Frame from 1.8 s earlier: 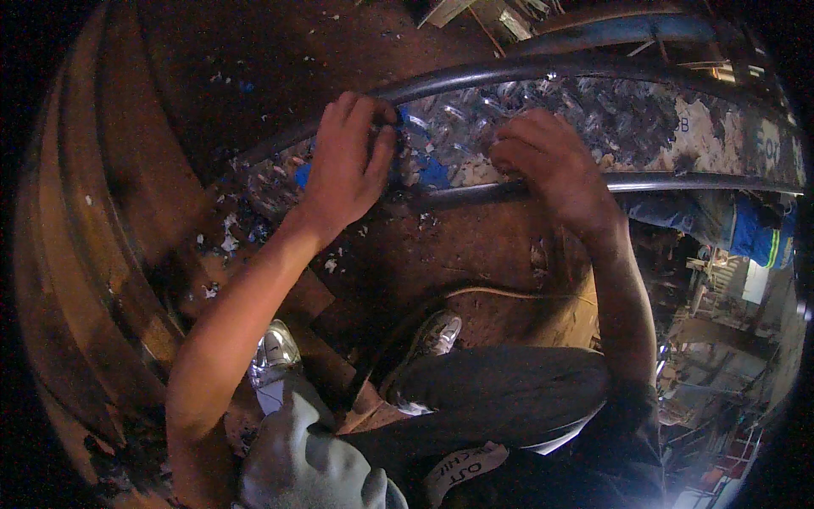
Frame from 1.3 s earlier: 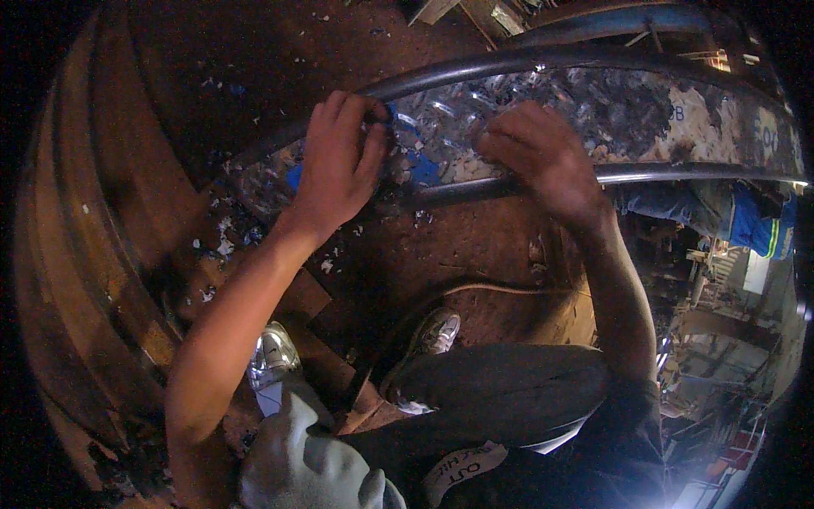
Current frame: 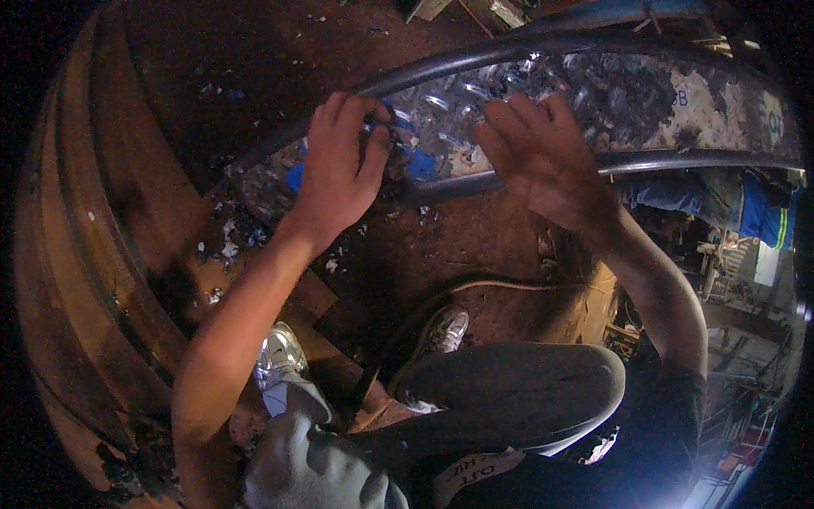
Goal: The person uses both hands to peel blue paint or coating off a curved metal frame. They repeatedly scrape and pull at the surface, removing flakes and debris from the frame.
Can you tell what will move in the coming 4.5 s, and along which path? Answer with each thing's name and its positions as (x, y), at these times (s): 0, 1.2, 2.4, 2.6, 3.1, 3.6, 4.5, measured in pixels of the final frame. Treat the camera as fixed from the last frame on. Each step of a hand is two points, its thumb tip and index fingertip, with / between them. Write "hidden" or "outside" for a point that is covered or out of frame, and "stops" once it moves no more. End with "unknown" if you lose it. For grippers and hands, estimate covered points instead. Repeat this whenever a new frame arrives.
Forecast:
right hand: (498, 165)/(486, 132) (509, 164)/(495, 140) (525, 166)/(505, 140) (524, 174)/(504, 148) (516, 185)/(503, 149) (514, 183)/(504, 159) (519, 172)/(511, 156)

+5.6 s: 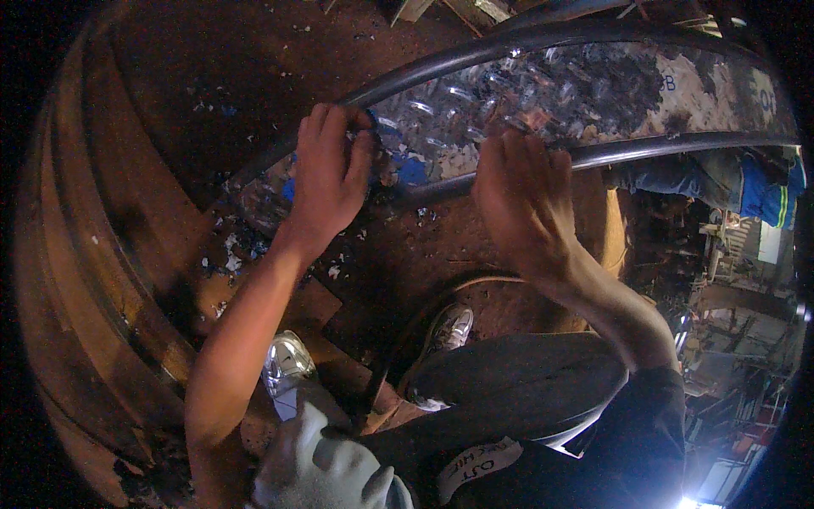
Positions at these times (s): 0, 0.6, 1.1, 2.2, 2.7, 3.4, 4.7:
small whitish scrap of peeling film: (468, 162) (472, 167) (484, 173) (475, 172) (472, 172) hidden hidden
left hand: (361, 136)/(361, 122) (423, 166)/(437, 138) (459, 178)/(466, 158) (444, 170)/(459, 156) (433, 170)/(456, 156) (400, 169)/(413, 144) unknown
right hand: (490, 179)/(491, 161) (511, 179)/(492, 158) (507, 182)/(492, 154) (496, 178)/(487, 150) (495, 186)/(490, 160) (488, 176)/(474, 146) (471, 157)/(472, 149)

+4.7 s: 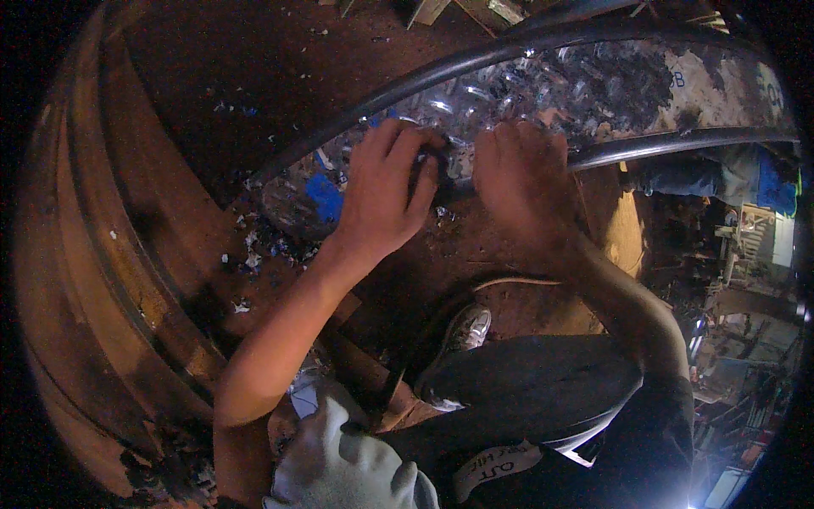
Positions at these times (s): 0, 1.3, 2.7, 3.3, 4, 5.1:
right hand: (489, 156)/(489, 148) (487, 157)/(488, 143) (566, 154)/(567, 136) (564, 145)/(564, 133) (560, 143)/(558, 130) (558, 147)/(559, 137)

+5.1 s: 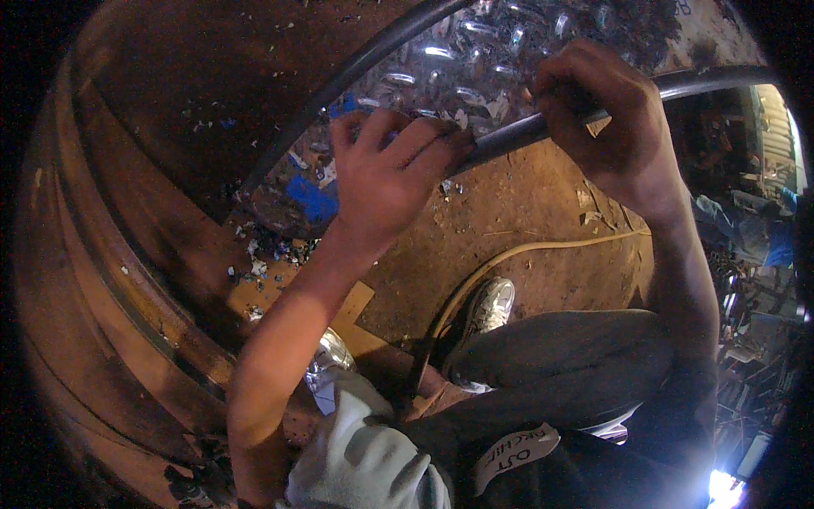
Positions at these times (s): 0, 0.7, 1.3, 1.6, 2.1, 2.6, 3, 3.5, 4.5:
left hand: (446, 162)/(457, 141) (419, 167)/(423, 152) (399, 171)/(393, 149) (398, 164)/(397, 147) (394, 170)/(397, 153) (389, 164)/(392, 147) (387, 162)/(390, 147) stops
right hand: (549, 99)/(547, 86) (545, 109)/(546, 98) (491, 128)/(472, 106) (487, 128)/(476, 112) (481, 117)/(474, 103) (484, 115)/(479, 98) (482, 127)/(480, 116) (471, 122)/(478, 121) (477, 140)/(479, 130)

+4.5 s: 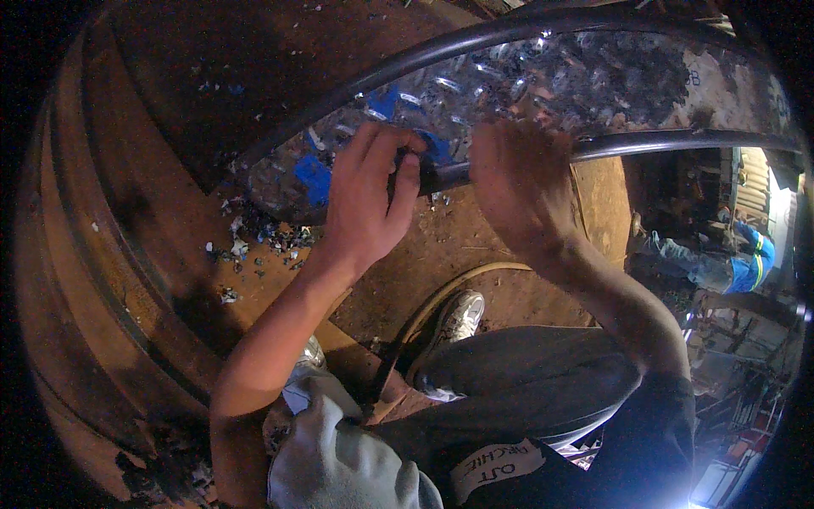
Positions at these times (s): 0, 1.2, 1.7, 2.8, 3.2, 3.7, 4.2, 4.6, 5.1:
left hand: (407, 157)/(414, 146) (412, 156)/(414, 148) (413, 156)/(416, 147) (417, 162)/(421, 149) (418, 160)/(423, 149) (418, 160)/(421, 147) (409, 162)/(412, 151) (402, 166)/(406, 154) (420, 170)/(422, 156)
right hand: (490, 156)/(493, 148) (489, 147)/(491, 129) (498, 144)/(494, 124) (496, 140)/(493, 121) (491, 144)/(487, 128) (498, 155)/(488, 139) (495, 161)/(470, 136) (498, 165)/(473, 135) (490, 156)/(479, 133)

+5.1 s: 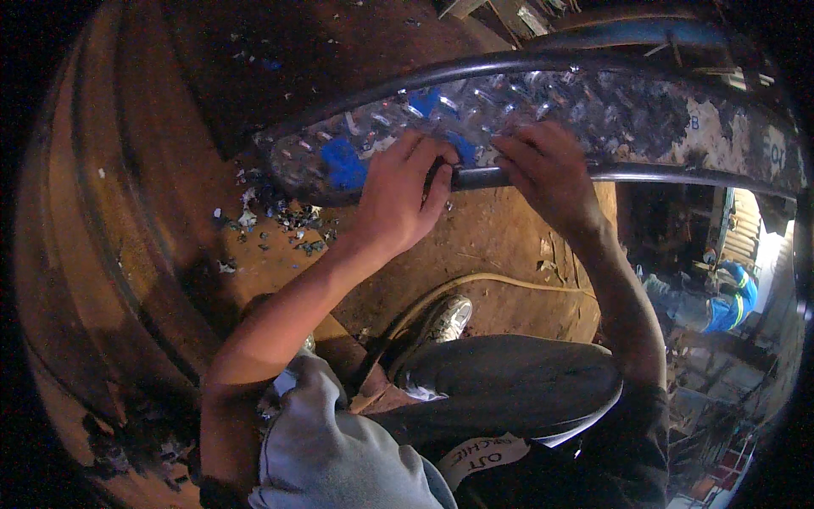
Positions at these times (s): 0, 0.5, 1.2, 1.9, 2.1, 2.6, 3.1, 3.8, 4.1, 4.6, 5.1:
left hand: (443, 169)/(446, 157) (442, 170)/(445, 156) (440, 167)/(442, 157) (436, 169)/(440, 158) (433, 167)/(437, 155) (430, 165)/(434, 154) (427, 163)/(433, 154) (426, 169)/(432, 155) (425, 170)/(429, 157) stops
right hand: (506, 166)/(500, 145) (504, 177)/(488, 162) (502, 170)/(493, 150) (491, 178)/(489, 162) (493, 171)/(488, 150) (510, 171)/(505, 152) (501, 176)/(489, 159) (520, 155)/(510, 132) (513, 167)/(491, 146) (505, 169)/(489, 147) (514, 164)/(496, 138)

